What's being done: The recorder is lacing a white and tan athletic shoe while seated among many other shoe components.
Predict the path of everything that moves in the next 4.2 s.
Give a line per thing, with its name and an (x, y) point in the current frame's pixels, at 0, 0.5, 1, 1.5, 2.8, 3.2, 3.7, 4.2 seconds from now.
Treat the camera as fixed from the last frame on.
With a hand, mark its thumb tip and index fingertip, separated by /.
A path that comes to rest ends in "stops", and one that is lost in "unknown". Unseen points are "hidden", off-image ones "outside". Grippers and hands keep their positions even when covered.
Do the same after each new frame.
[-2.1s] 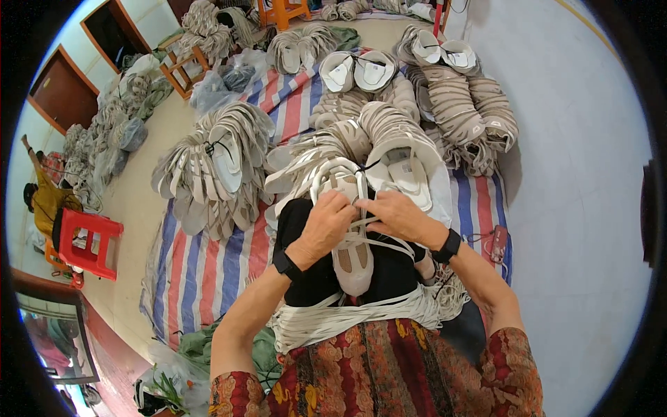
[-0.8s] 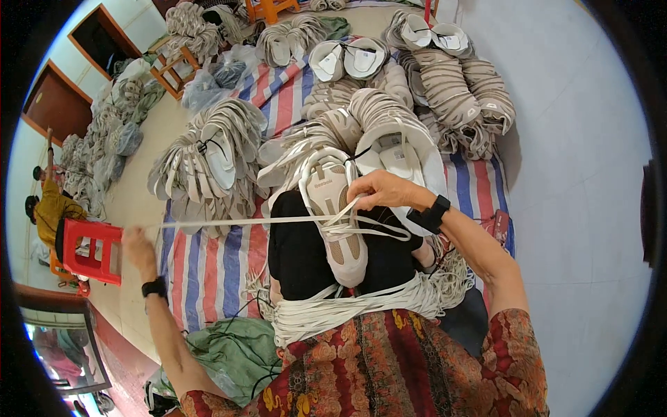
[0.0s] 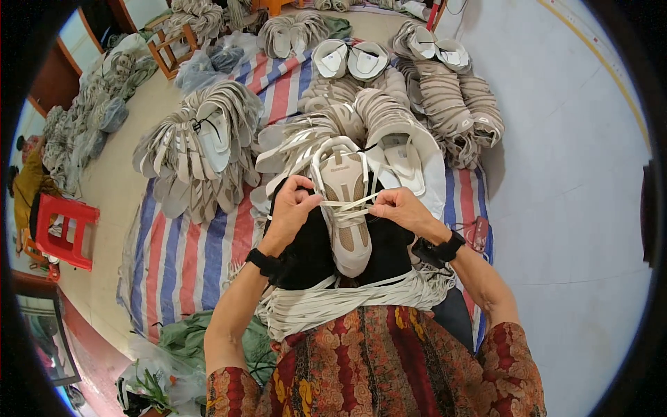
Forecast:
left hand: (319, 196)/(310, 188) (182, 199)/(172, 196) (183, 199)/(176, 195) (341, 213)/(322, 174) (144, 293)/(145, 296) (108, 334)/(106, 329) (148, 225)/(151, 216) (348, 186)/(349, 189)
right hand: (372, 209)/(379, 215) (365, 218)/(365, 210) (366, 209)/(364, 198) (363, 203)/(366, 198) (544, 180)/(546, 184) (594, 188)/(594, 185) (427, 198)/(421, 178) (364, 199)/(362, 202)

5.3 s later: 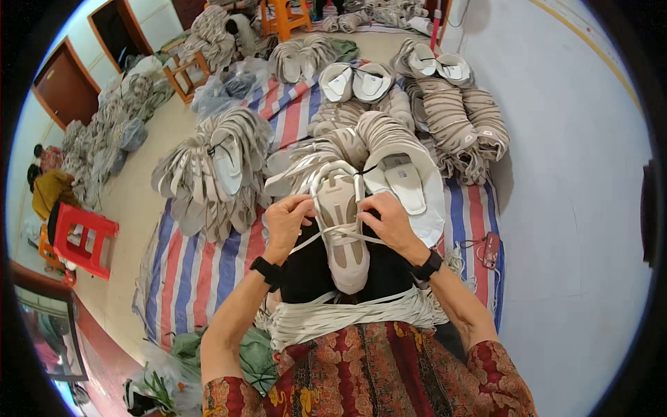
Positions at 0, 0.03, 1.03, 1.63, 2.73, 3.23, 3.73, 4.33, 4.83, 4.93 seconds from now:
left hand: (315, 205)/(320, 204) (306, 205)/(311, 204) (328, 227)/(328, 233) (325, 233)/(329, 210) (324, 243)/(320, 227) (324, 251)/(320, 238) (327, 248)/(322, 241) (320, 241)/(320, 227) (343, 214)/(347, 205) (347, 218)/(350, 211)
right hand: (360, 215)/(363, 210) (357, 213)/(361, 206) (341, 234)/(335, 225) (336, 226)/(334, 223) (461, 117)/(463, 120) (348, 236)/(344, 228) (413, 160)/(414, 157) (351, 223)/(349, 219) (366, 218)/(356, 205) (367, 220)/(357, 204)

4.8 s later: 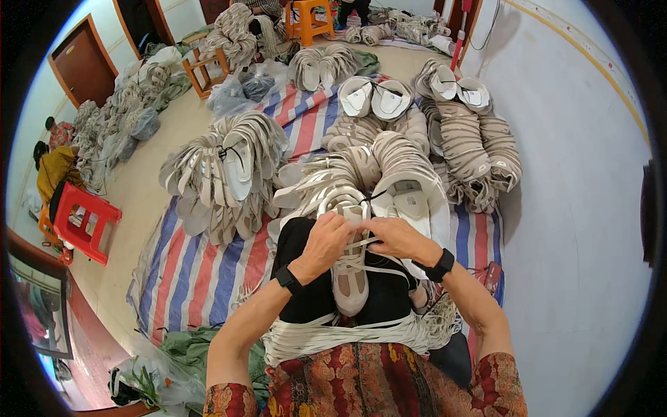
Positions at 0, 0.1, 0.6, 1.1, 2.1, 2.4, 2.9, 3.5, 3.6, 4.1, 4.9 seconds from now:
left hand: (351, 237)/(355, 228) (354, 241)/(357, 234) (358, 251)/(360, 245) (314, 232)/(314, 232) (323, 243)/(317, 234) (290, 231)/(281, 222) (256, 244)/(251, 232) (330, 247)/(322, 247) (325, 246)/(317, 248) (166, 281)/(166, 284) (180, 248)/(179, 238)
right hand: (373, 243)/(364, 229) (373, 245)/(365, 229) (371, 255)/(367, 237) (366, 249)/(369, 234) (379, 285)/(386, 277) (376, 270)/(382, 265) (364, 256)/(364, 246) (365, 239)/(364, 238) (374, 231)/(374, 231) (529, 190)/(530, 192) (438, 246)/(433, 230)

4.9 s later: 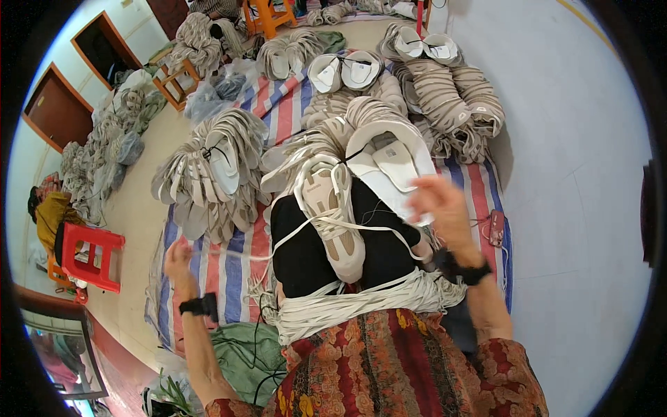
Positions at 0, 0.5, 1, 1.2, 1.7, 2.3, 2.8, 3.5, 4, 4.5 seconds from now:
off-white flat shoelace: (332, 223) (333, 221) (331, 221) (323, 226) (320, 226) (319, 225) (331, 217) (334, 216) (321, 216) (329, 221)
left hand: (176, 254)/(174, 246) (319, 196)/(324, 195) (307, 196)/(311, 193) (299, 216)/(303, 217) (315, 220)/(317, 225) (318, 218)/(315, 216) (338, 205)/(342, 198) (313, 211)/(310, 208) (312, 196)/(312, 190) (323, 190)/(320, 173)
right hand: (420, 193)/(412, 179) (349, 206)/(347, 208) (351, 200)/(350, 194) (327, 208)/(326, 202) (328, 214)/(324, 211) (335, 211)/(334, 208) (361, 188)/(353, 176) (344, 210)/(335, 198) (337, 247)/(336, 243) (346, 205)/(351, 206)

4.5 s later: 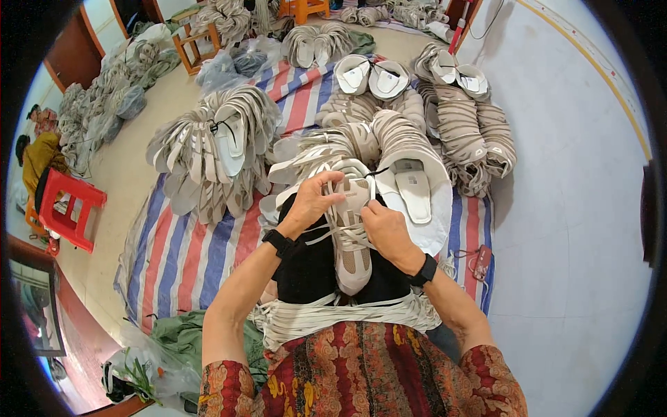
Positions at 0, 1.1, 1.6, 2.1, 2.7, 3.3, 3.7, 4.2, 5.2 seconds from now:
off-white flat shoelace: (349, 231) (325, 225) (329, 226) (351, 228) (352, 231) (350, 228) (349, 231) (353, 230) (346, 225)
left hand: (343, 196)/(343, 178) (293, 193)/(289, 181) (296, 196)/(298, 192) (335, 214)/(336, 209) (339, 215)/(339, 212) (335, 215)/(336, 211) (330, 217)/(327, 215) (337, 216)/(334, 215) (303, 209)/(302, 195)
right hand: (363, 217)/(368, 219) (339, 228)/(338, 223) (341, 228)/(341, 224) (348, 255)/(349, 250) (363, 231)/(364, 224) (375, 195)/(380, 195) (368, 204)/(366, 191) (361, 207)/(362, 200) (373, 263)/(364, 236)

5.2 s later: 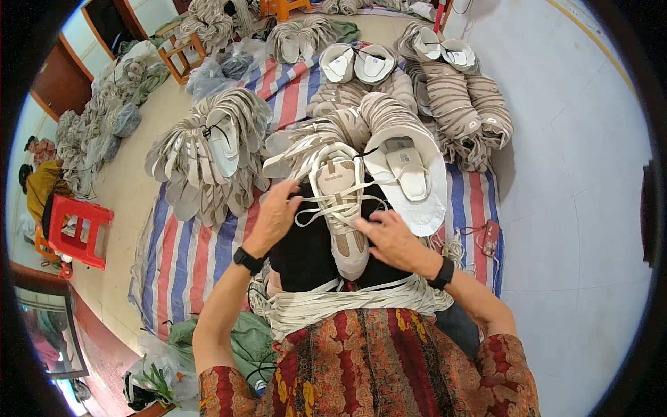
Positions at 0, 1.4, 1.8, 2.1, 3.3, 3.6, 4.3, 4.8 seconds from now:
left hand: (297, 199)/(295, 185) (323, 228)/(326, 213) (319, 202)/(316, 207) (324, 211)/(315, 208) (321, 202)/(324, 195) (324, 209)/(326, 204) (330, 206)/(329, 201) (332, 203)/(325, 204)
right hand: (372, 246)/(359, 218) (420, 176)/(421, 171) (369, 194)/(369, 188) (364, 197)/(367, 193) (363, 193)/(365, 183) (360, 196)/(348, 185) (355, 196)/(346, 193) (349, 195)/(354, 197)

